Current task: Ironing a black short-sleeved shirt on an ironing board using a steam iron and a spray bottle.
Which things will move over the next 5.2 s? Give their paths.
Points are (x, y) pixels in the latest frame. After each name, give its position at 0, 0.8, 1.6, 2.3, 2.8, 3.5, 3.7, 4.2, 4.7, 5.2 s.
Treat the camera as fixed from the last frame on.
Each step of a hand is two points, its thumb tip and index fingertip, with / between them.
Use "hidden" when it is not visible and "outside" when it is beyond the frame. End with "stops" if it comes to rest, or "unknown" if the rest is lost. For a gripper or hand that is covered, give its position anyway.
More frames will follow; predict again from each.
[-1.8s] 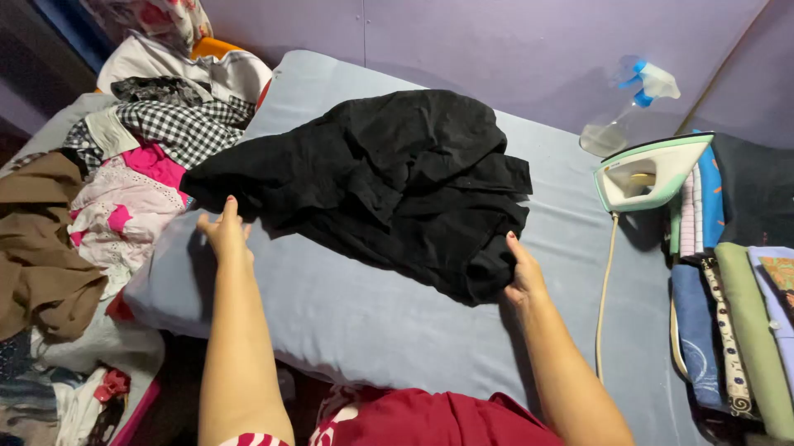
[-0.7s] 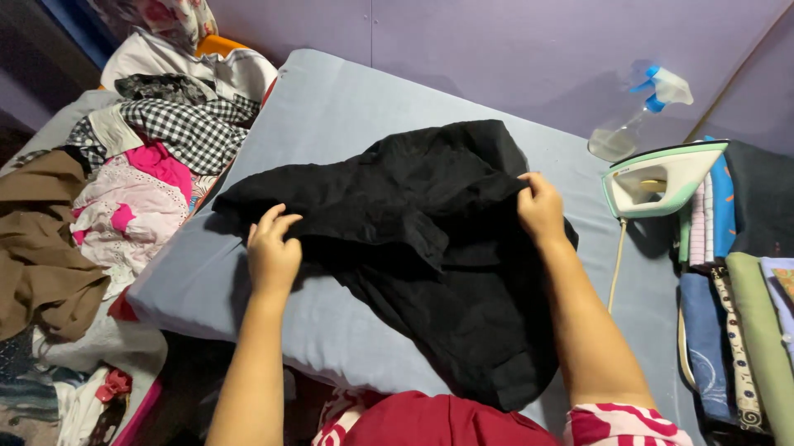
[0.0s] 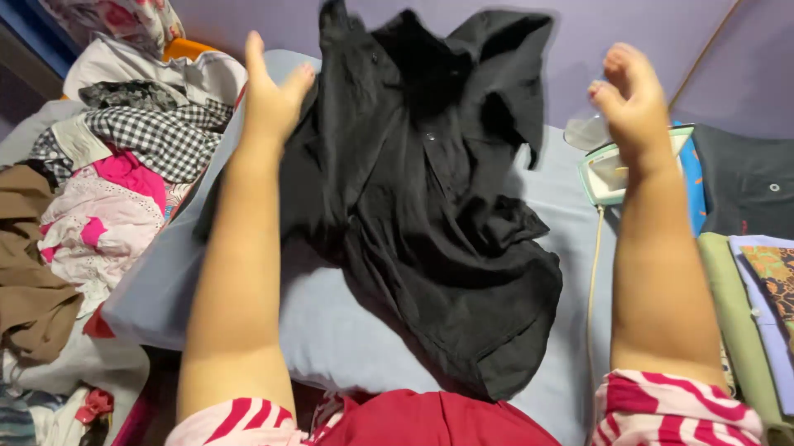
black short-sleeved shirt: (416, 198) (423, 213) (423, 232) (417, 231) (421, 231) (414, 228) stops
left hand: (308, 70)/(257, 33) (422, 322)/(418, 312) (472, 352)/(467, 318) (510, 336)/(498, 310) (495, 327)/(493, 323) (493, 332)/(484, 327) (491, 330)/(480, 324) (494, 334)/(491, 323) (497, 338)/(490, 329) (487, 290)/(480, 290)
right hand: (596, 92)/(602, 60) (616, 209)/(608, 209) (498, 304)/(504, 284) (522, 325)/(520, 321) (516, 328)/(518, 324) (498, 329)/(498, 326) (500, 326)/(500, 323) (521, 292)/(524, 279) (499, 284)/(501, 283) (495, 284)/(496, 278)

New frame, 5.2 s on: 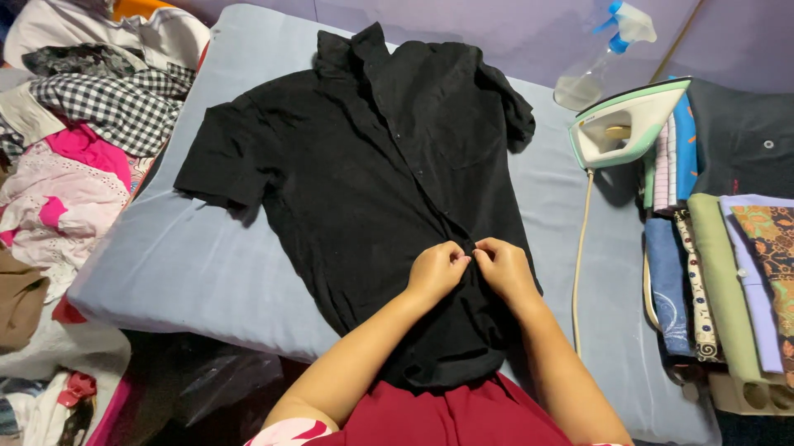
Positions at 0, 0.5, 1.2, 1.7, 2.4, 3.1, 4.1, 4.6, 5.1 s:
left hand: (468, 259)/(461, 259) (457, 260)/(454, 257) (460, 262)/(452, 260) (448, 268)/(438, 270) (459, 262)/(443, 251) (433, 243)/(427, 249) (432, 241)/(422, 249) (428, 234)/(416, 242) (416, 232)/(404, 252)
right hand: (477, 252)/(477, 246) (468, 262)/(468, 263) (462, 259)/(461, 260) (505, 238)/(505, 238) (451, 240)/(451, 236) (449, 244)/(450, 240) (439, 245)/(440, 242) (436, 245)/(439, 239) (491, 194)/(489, 187)

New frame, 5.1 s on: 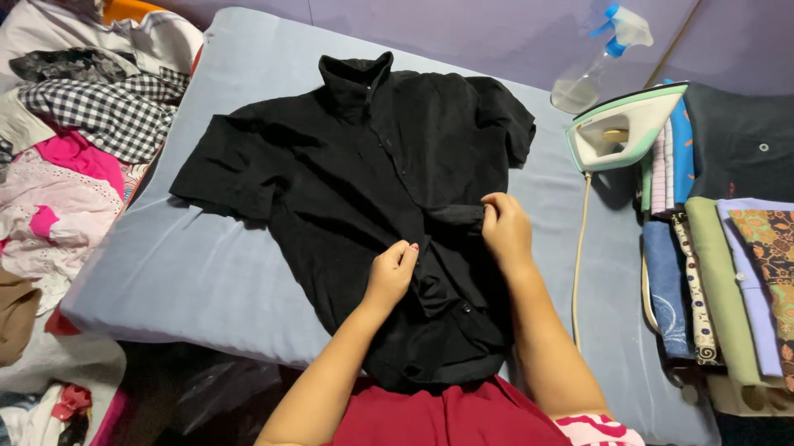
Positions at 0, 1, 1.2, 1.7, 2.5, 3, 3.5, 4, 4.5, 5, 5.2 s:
left hand: (414, 244)/(402, 264) (431, 272)/(421, 283) (427, 271)/(416, 282) (422, 236)/(416, 231) (419, 227)/(417, 226) (425, 240)/(417, 228) (419, 241)/(412, 230) (403, 247)/(396, 241) (417, 273)/(412, 268) (422, 217)/(413, 217) (425, 218)/(415, 221)
right hand: (489, 205)/(487, 199) (419, 237)/(420, 229) (433, 227)/(434, 222) (429, 237)/(426, 231) (435, 231)/(431, 230) (433, 233)/(429, 231) (423, 232)/(421, 231) (476, 202)/(474, 190) (410, 223)/(414, 218) (428, 220)/(425, 217) (433, 217)/(435, 211)

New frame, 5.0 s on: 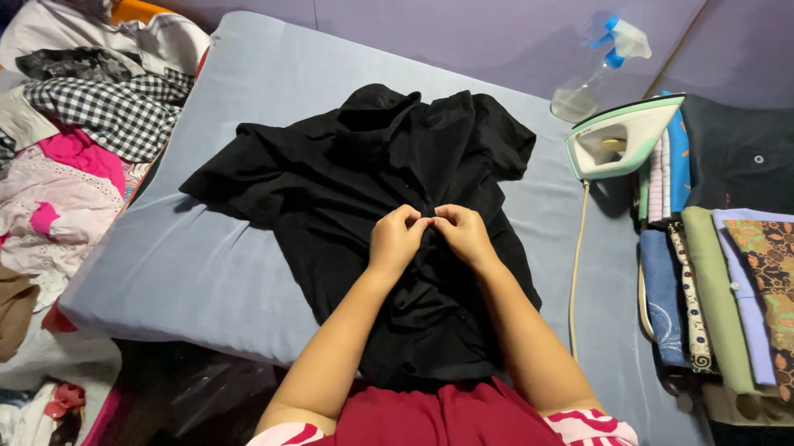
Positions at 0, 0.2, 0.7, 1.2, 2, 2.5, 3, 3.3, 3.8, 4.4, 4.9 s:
black short-sleeved shirt: (391, 211) (391, 210) (391, 211) (389, 209) (388, 269) (379, 269) (387, 264) (392, 265) (394, 267) (425, 357) (425, 245)
left hand: (426, 218)/(418, 217) (429, 219)/(419, 222) (421, 217)/(420, 217) (411, 214)/(410, 216) (218, 308)/(194, 271) (218, 188)/(173, 179) (196, 204)/(146, 195) (330, 338)/(308, 281) (294, 300)/(296, 282) (120, 432)/(160, 406) (324, 89)/(321, 94)
right hand: (432, 221)/(430, 218) (438, 218)/(439, 212) (430, 224)/(429, 224) (435, 217)/(436, 214) (641, 266)/(624, 264) (516, 193)/(531, 172) (657, 213)/(666, 201) (479, 295)/(488, 264) (556, 268)/(537, 252) outside (549, 164)/(553, 176)

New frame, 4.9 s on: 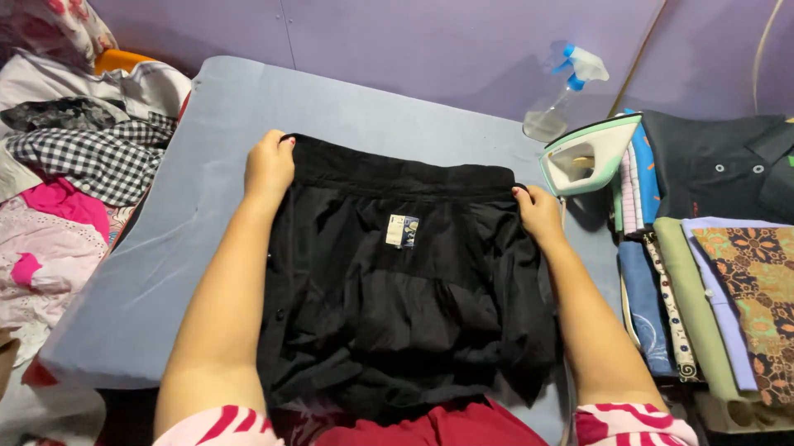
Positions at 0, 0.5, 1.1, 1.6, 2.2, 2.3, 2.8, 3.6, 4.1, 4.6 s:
black short-sleeved shirt: (403, 279) (412, 270) (404, 258) (405, 270) (399, 275) (398, 277) (405, 280) (402, 281) (396, 279) (399, 287)
clear spray bottle with blue nozzle: (560, 105) (560, 105) (543, 90) (474, 135) (440, 208) (441, 210) (517, 229) (505, 111) (483, 102) (483, 102)
white and mint steam iron: (588, 156) (588, 156) (588, 156) (588, 156) (588, 156) (588, 156) (588, 156) (588, 156) (588, 156) (567, 144)
left hand: (290, 136)/(287, 141) (328, 148)/(302, 153) (308, 176)/(297, 181) (310, 172)/(297, 180) (304, 172)/(298, 179) (304, 173)/(298, 181) (307, 173)/(299, 180) (298, 179)/(292, 183) (296, 174)/(288, 182) (315, 169)/(302, 180)
right hand: (515, 189)/(520, 199) (508, 182)/(523, 175) (549, 80)/(579, 82) (477, 124)/(491, 99) (405, 199)/(408, 182) (407, 203)/(410, 184) (488, 221)/(498, 211) (508, 97)/(528, 71) (538, 190)/(555, 187) (579, 156)/(603, 137)

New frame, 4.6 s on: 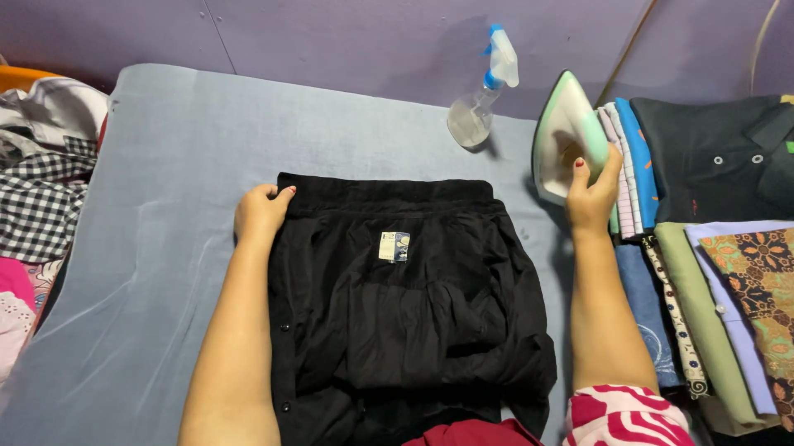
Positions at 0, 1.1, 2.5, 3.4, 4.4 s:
black short-sleeved shirt: (399, 310) (386, 312) (376, 299) (372, 295) (373, 289)
white and mint steam iron: (571, 142) (389, 199) (352, 195) (379, 197) (477, 195)
left hand: (292, 189)/(279, 201) (279, 185)/(272, 195) (269, 208)/(266, 209) (275, 182)/(269, 193) (243, 197)/(226, 199)
right hand: (588, 161)/(614, 140) (375, 188)/(401, 175) (329, 188)/(354, 172) (364, 188)/(388, 176) (476, 190)/(495, 177)

